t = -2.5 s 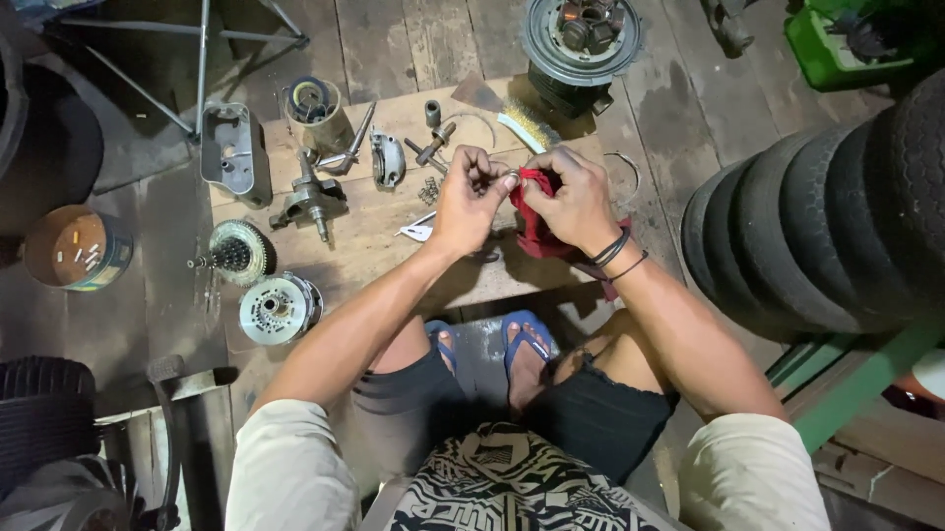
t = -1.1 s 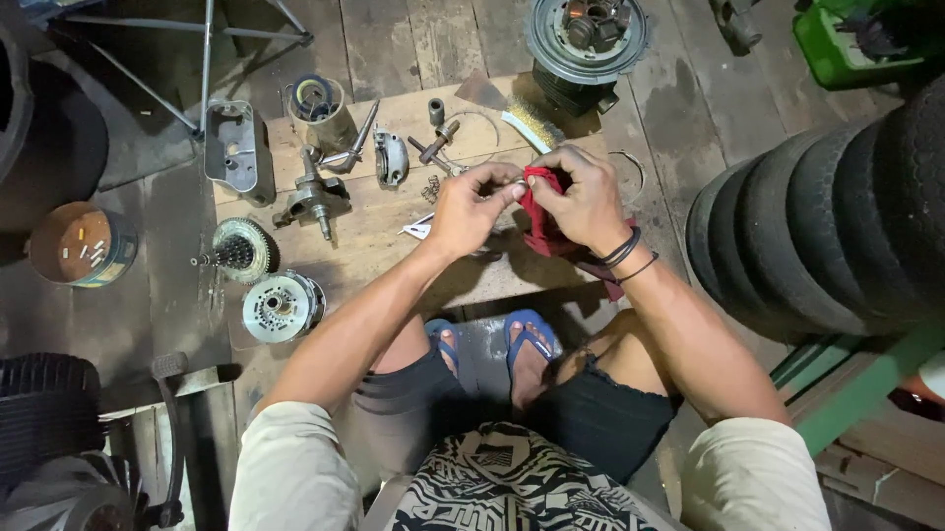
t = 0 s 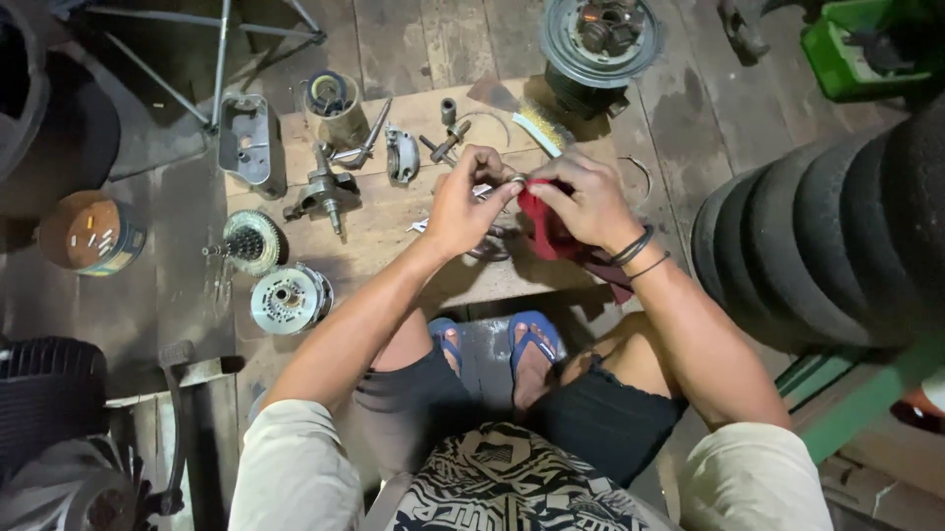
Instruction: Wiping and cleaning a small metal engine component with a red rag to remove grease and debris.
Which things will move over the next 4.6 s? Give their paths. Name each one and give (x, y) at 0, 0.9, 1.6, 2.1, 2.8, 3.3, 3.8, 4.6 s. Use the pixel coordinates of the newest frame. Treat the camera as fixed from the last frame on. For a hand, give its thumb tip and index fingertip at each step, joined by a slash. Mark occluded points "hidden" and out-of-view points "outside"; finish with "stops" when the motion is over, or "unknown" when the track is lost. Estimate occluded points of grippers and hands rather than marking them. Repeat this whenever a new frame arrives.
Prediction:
red rag: (555, 230) (529, 232) (524, 237) (540, 244) (546, 246) (557, 235) (553, 226) (556, 194)
small metal spring cup: (518, 180) (262, 278) hidden hidden hidden hidden hidden hidden
long thin metal rod: hidden (447, 201) (447, 201) (458, 198) (421, 209) (394, 217) (386, 219) (386, 219)
left hand: (513, 186)/(494, 169) (269, 282)/(269, 272) (312, 281)/(312, 274) (451, 210)/(452, 207) (419, 207)/(417, 215) (400, 217)/(399, 225) (455, 211)/(459, 217) (503, 163)/(504, 158)
right hand: (528, 186)/(531, 179) (495, 192)/(498, 185) (493, 195)/(497, 188) (518, 217)/(521, 202) (548, 210)/(544, 197) (559, 197)/(558, 184) (558, 186)/(567, 173) (552, 149)/(547, 126)

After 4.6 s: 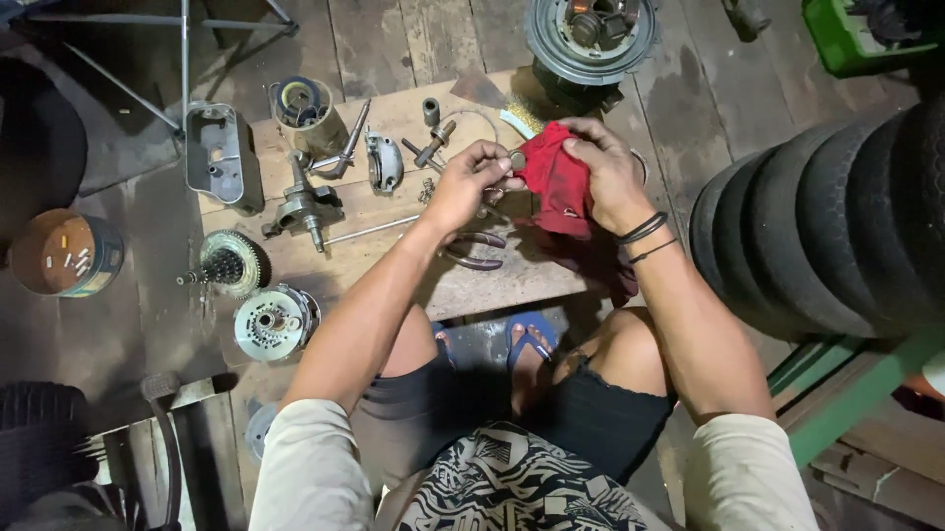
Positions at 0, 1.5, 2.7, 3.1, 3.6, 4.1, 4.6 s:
red rag: (564, 195) (546, 212) (556, 208) (548, 202) (540, 222) (544, 205) (540, 203)
small metal spring cup: (517, 159) (514, 166) (544, 162) (556, 151) (550, 166) (545, 150) (536, 151)
left hand: (505, 163)/(506, 157) (513, 170)/(518, 173) (518, 175)/(517, 172) (517, 173)/(525, 160) (525, 170)/(521, 173) (528, 168)/(527, 160) (521, 160)/(517, 154)
right hand: (558, 146)/(552, 121) (520, 168)/(527, 153) (549, 167)/(554, 140) (557, 149)/(567, 133) (546, 168)/(549, 155) (551, 148)/(558, 138) (549, 148)/(559, 138)

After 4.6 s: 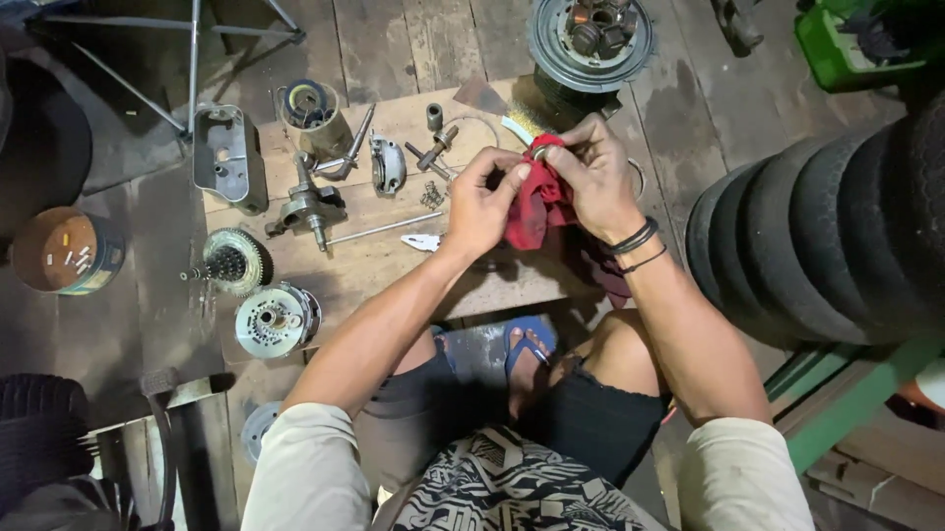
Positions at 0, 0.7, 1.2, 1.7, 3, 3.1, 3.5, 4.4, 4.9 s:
small metal spring cup: (540, 153) (544, 153) (534, 157) (527, 165) (519, 179) (520, 181) (515, 168) stops
left hand: (526, 161)/(521, 156) (532, 170)/(527, 163) (533, 171)/(522, 151) (523, 180)/(522, 169) (519, 187)/(519, 174) (519, 184)/(521, 171) (515, 177)/(514, 162) stops
right hand: (553, 150)/(563, 141) (558, 150)/(568, 141) (558, 157)/(567, 145) (536, 165)/(539, 151) (534, 175)/(534, 167) (535, 175)/(535, 166) (553, 161)/(560, 155) (533, 168)/(530, 163) (533, 172)/(531, 171)

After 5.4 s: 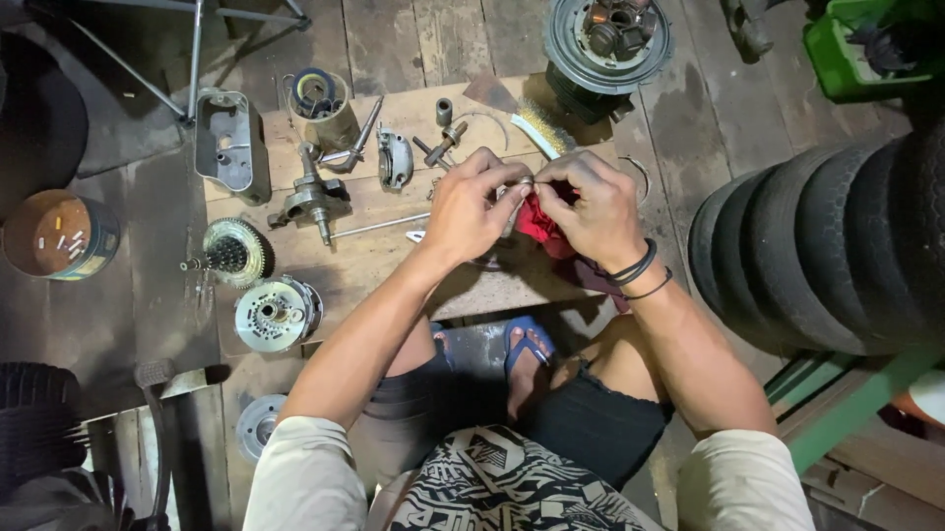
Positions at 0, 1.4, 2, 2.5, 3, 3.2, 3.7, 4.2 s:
small metal spring cup: (527, 183) (531, 179) (516, 195) (528, 193) (534, 191) (535, 191) (541, 168) (534, 170)
left hand: (522, 192)/(526, 177) (527, 190)/(529, 174) (518, 197)/(520, 184) (523, 197)/(523, 189) (528, 199)/(531, 190) (528, 200)/(532, 188) (543, 179)/(534, 153) (534, 178)/(518, 150)
right hand: (541, 180)/(540, 179) (557, 169)/(555, 167) (531, 189)/(529, 192) (542, 190)/(548, 184) (554, 184)/(561, 179) (551, 186)/(561, 179) (546, 181)/(550, 163) (557, 174)/(557, 158)

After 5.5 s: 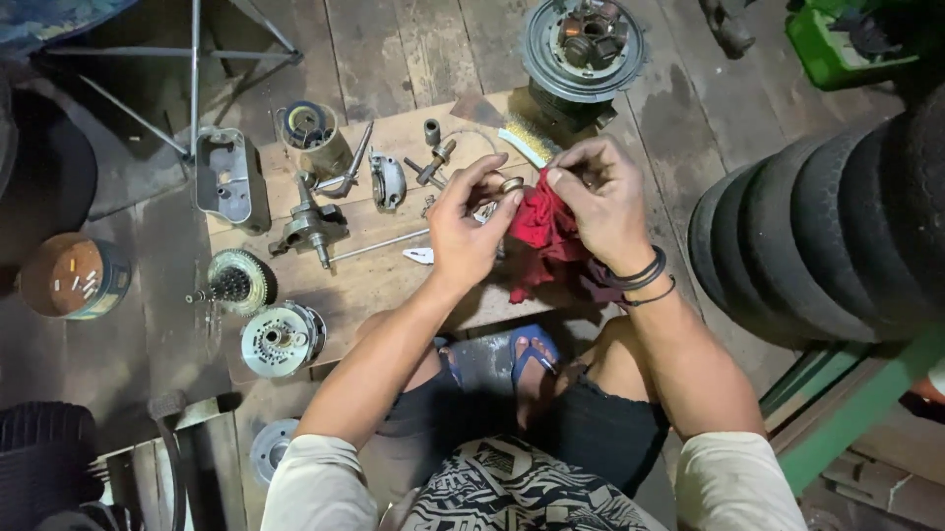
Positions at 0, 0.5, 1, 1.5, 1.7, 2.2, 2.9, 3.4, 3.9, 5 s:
red rag: (546, 233) (541, 246) (540, 246) (535, 243) (533, 235) (532, 251) (537, 228) (529, 248) (536, 229) (536, 233)
left hand: (515, 192)/(499, 159) (511, 201)/(503, 181) (513, 205)/(501, 195) (507, 190)/(497, 174) (497, 187)/(486, 170) (508, 201)/(501, 183) (499, 187)/(478, 157) (514, 210)/(506, 193) (500, 184)/(496, 160) (492, 183)/(495, 162)
right hand: (555, 172)/(568, 166) (530, 191)/(541, 187) (531, 190)/(551, 181) (528, 184)/(542, 174) (537, 173)/(552, 166) (526, 190)/(532, 187) (547, 169)/(557, 164) (520, 187)/(519, 180) (538, 169)/(540, 156) (540, 175)/(540, 167)

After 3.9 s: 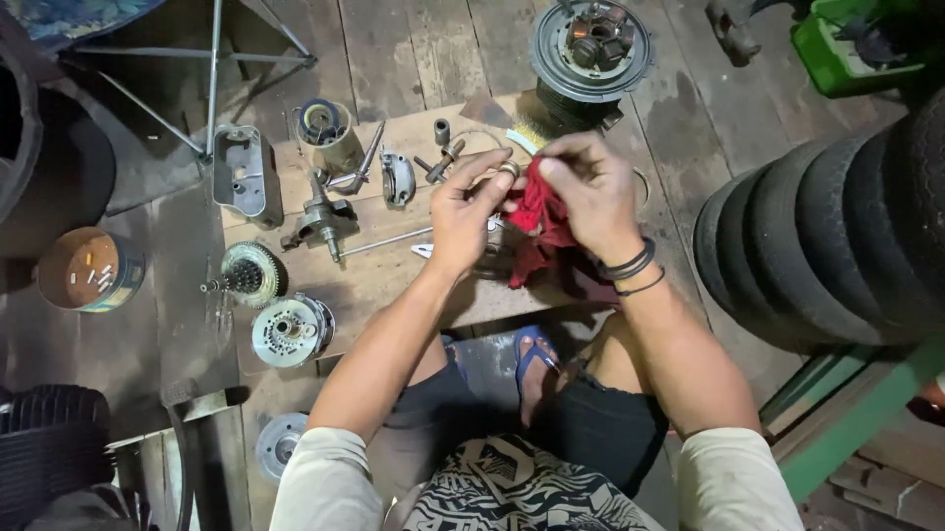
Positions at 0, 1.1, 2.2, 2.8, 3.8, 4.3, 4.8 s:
red rag: (543, 221) (543, 224) (544, 240) (542, 236) (538, 240) (539, 235) (537, 244)
small metal spring cup: (509, 168) (507, 172) (520, 191) (515, 181) (516, 181) (520, 184) (505, 190)
left hand: (508, 177)/(506, 153) (501, 176)/(504, 157) (515, 205)/(516, 194) (515, 186)/(515, 183) (520, 187)/(518, 185) (520, 192)/(522, 172) (512, 179)/(518, 193)
right hand: (546, 162)/(548, 150) (548, 168)/(548, 160) (532, 197)/(524, 187) (519, 205)/(525, 182) (523, 194)/(521, 183) (529, 180)/(522, 173) (518, 203)/(516, 193)

